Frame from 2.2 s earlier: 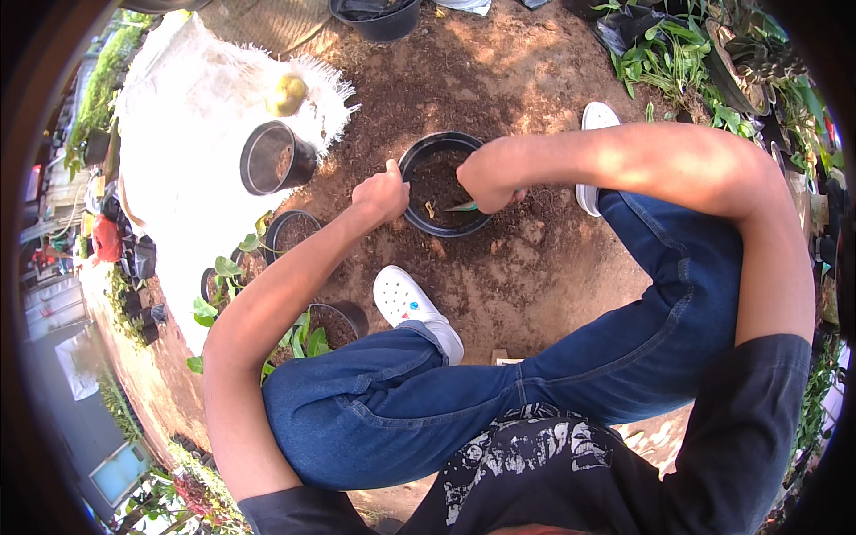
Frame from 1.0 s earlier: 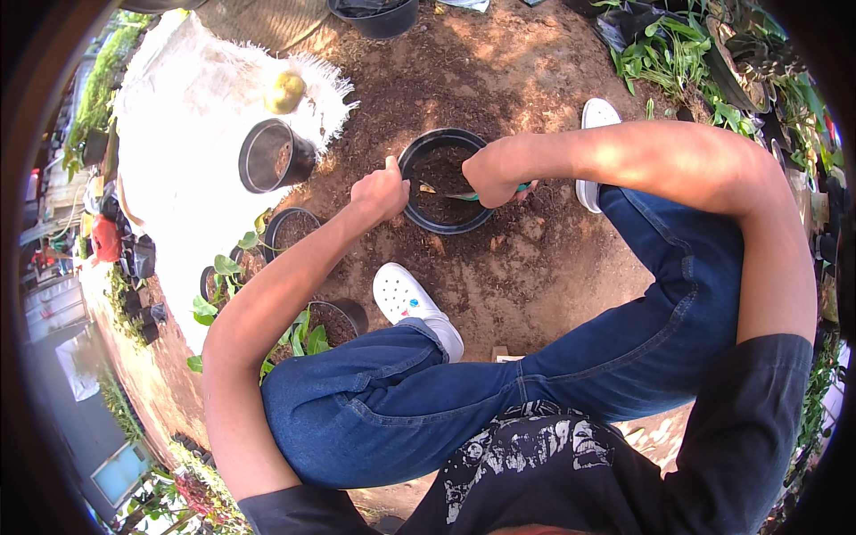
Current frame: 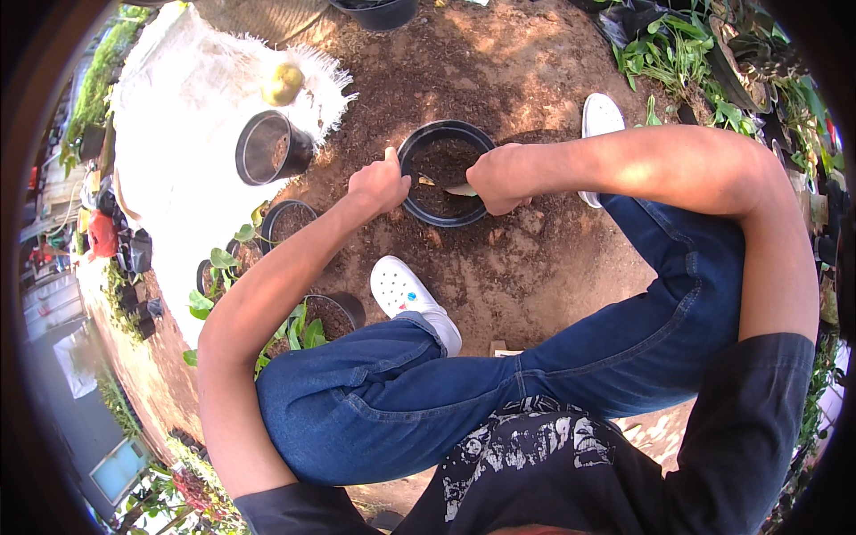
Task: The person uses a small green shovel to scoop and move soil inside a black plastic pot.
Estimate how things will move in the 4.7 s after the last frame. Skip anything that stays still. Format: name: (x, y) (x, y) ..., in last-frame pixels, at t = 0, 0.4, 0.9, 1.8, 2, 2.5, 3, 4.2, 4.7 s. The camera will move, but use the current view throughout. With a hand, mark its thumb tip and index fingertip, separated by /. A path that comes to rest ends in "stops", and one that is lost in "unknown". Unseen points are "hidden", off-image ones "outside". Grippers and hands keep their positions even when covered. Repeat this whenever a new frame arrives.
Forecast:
small green shovel: (463, 190) (459, 178) (467, 180) (460, 182) (458, 174) (463, 184) (458, 159) (471, 181) (477, 164)
left hand: (406, 178)/(386, 161) (405, 174)/(388, 164) (409, 172)/(385, 165) (397, 173)/(392, 157) (397, 173)/(392, 156) (396, 172)/(393, 156) (396, 174)/(392, 162) (401, 171)/(395, 162) (414, 164)/(407, 151)
right hand: (509, 199)/(515, 197) (498, 179)/(511, 185) (488, 180)/(510, 181) (485, 175)/(498, 176) (492, 180)/(496, 177) (494, 179)/(504, 183) (486, 180)/(503, 187) (492, 174)/(509, 175) (507, 156)/(530, 162)

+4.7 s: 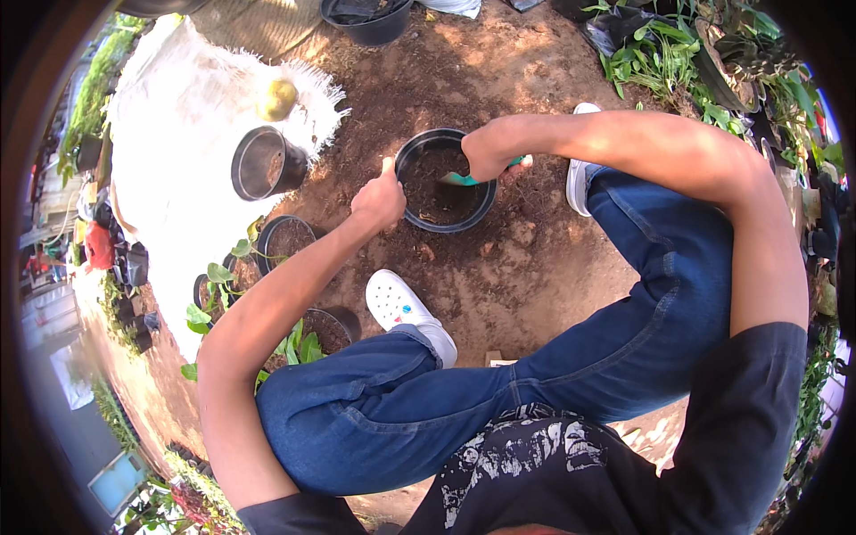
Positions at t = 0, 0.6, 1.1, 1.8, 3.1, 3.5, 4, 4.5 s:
small green shovel: (461, 179) (451, 199) (447, 199) (455, 206) (460, 207) (450, 185) (467, 189) (468, 200)
left hand: (401, 182)/(393, 169) (391, 188)/(383, 176) (390, 188)/(383, 176) (391, 188)/(384, 177) (386, 194)/(381, 177) (385, 193)/(379, 176) (406, 211)/(376, 194) (385, 198)/(377, 165)
right hand: (490, 170)/(513, 175) (487, 186)/(488, 183) (489, 187)/(491, 189) (498, 196)/(483, 195) (498, 200)/(495, 190) (491, 189)/(490, 177) (498, 191)/(499, 179) (497, 200)/(494, 190)

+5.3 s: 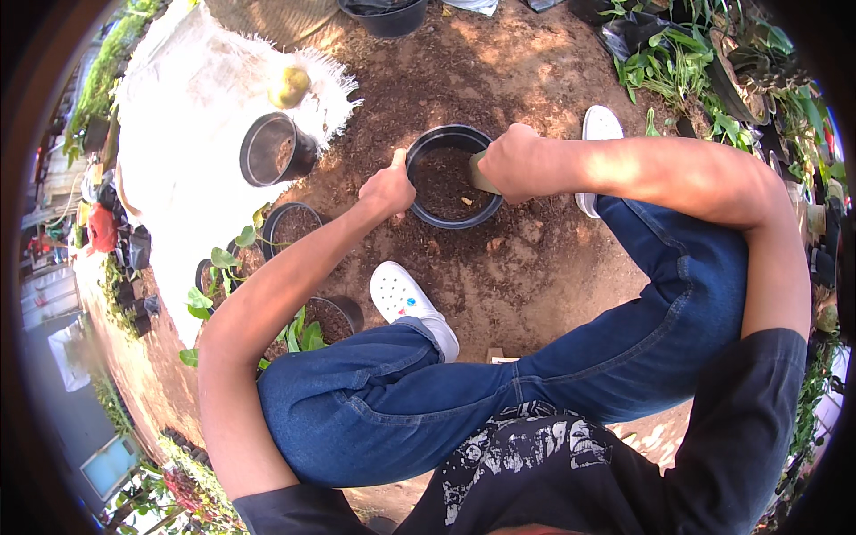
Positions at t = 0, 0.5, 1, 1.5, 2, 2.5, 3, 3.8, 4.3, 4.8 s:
small green shovel: (480, 174) (477, 196) (477, 190) (454, 174) (457, 190) (467, 196) (468, 198) (466, 199) (460, 205) (479, 202)
left hand: (402, 185)/(397, 155) (404, 187)/(402, 163) (402, 191)/(404, 168) (402, 190)/(405, 166) (403, 192)/(404, 167) (402, 193)/(401, 170) (405, 195)/(405, 173) stops
right hand: (515, 188)/(514, 177) (503, 204)/(503, 194) (506, 187)/(510, 179) (491, 175)/(488, 167) (487, 195)/(497, 198) (488, 199)/(497, 207) (483, 192)/(504, 202) (493, 183)/(514, 181) (495, 196)/(511, 200) (514, 178)/(529, 177)

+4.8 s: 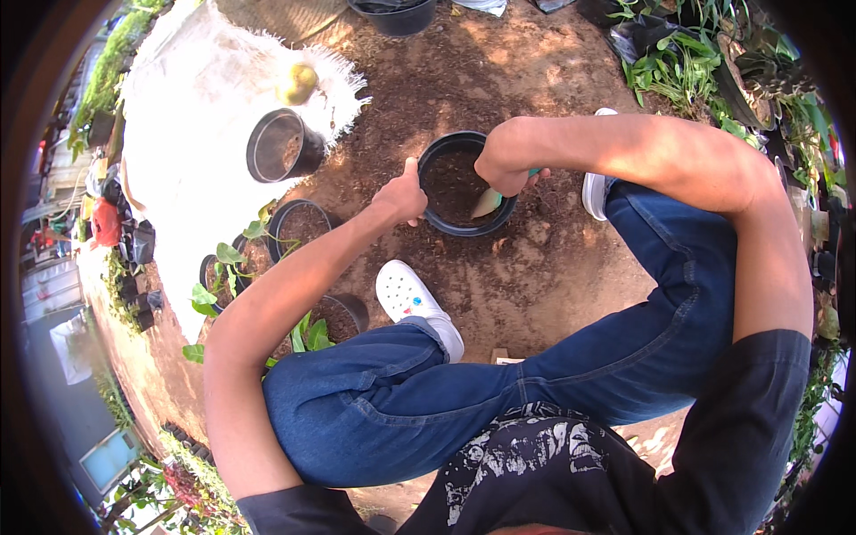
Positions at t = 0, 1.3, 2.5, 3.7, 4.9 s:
small green shovel: (488, 202) (485, 206) (460, 192) (456, 176) (470, 190)
right hand: (523, 178)/(538, 178) (524, 207)/(523, 198) (505, 191)/(511, 191) (496, 196)/(495, 188) (497, 190)/(500, 181)

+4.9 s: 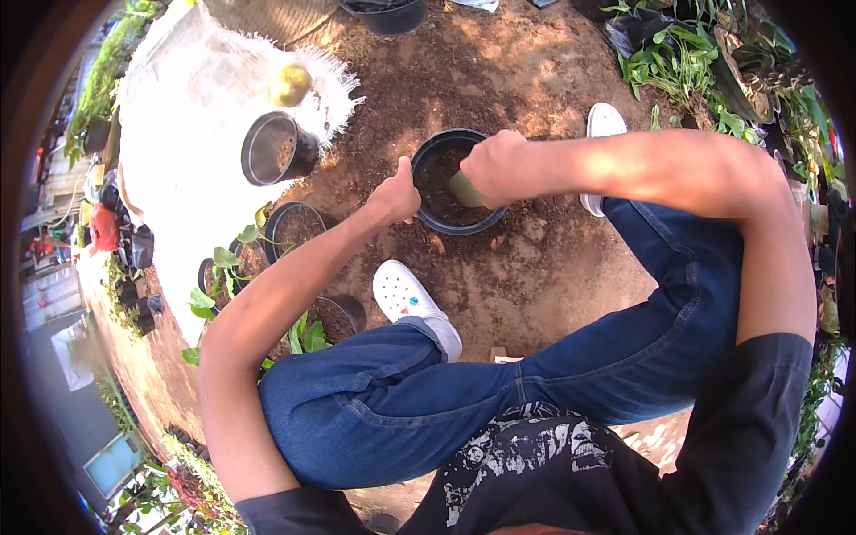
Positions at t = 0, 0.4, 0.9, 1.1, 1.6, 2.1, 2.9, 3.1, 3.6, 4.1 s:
small green shovel: (464, 189) (448, 191) (443, 173) (461, 164) (448, 149) (446, 172) (476, 159) (472, 162) (476, 158) (481, 156)
right hand: (491, 189)/(495, 179) (481, 193)/(481, 183) (480, 177)/(483, 166) (491, 164)/(497, 158) (489, 162)/(495, 161) (493, 184)/(496, 182) (520, 162)/(521, 155) (512, 160)/(505, 157) (508, 156)/(509, 151) (512, 152)/(516, 148)

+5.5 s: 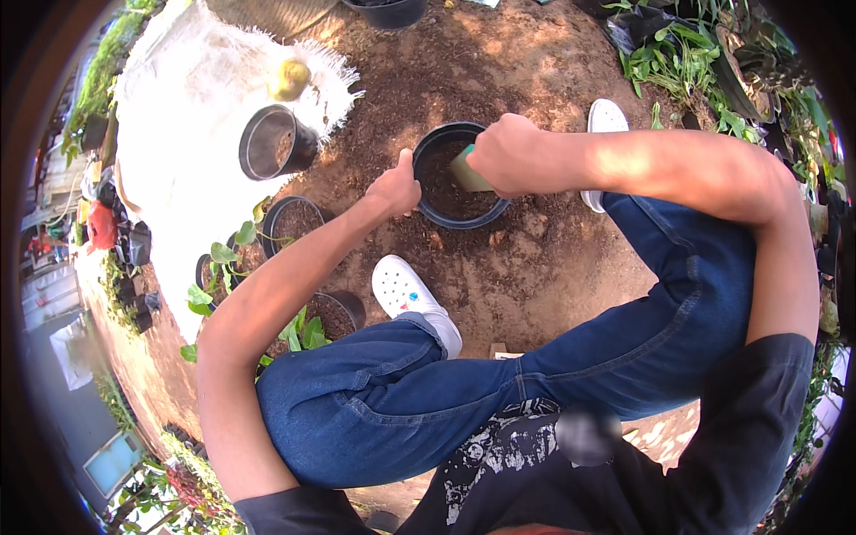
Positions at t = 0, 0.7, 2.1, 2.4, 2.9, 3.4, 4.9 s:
small green shovel: (468, 170) (487, 178) (490, 177) (490, 178) (485, 181) (478, 192) (479, 183)
left hand: (412, 184)/(408, 167) (411, 183)/(403, 162) (416, 182)/(401, 161) (415, 183)/(401, 161) (417, 182)/(403, 162) (415, 177)/(383, 158) (425, 191)/(402, 181)
right hand: (512, 182)/(508, 167) (519, 182)/(523, 169) (533, 187)/(536, 179) (531, 188)/(534, 178) (520, 180)/(522, 175) (517, 195)/(519, 186) (521, 188)/(516, 177)

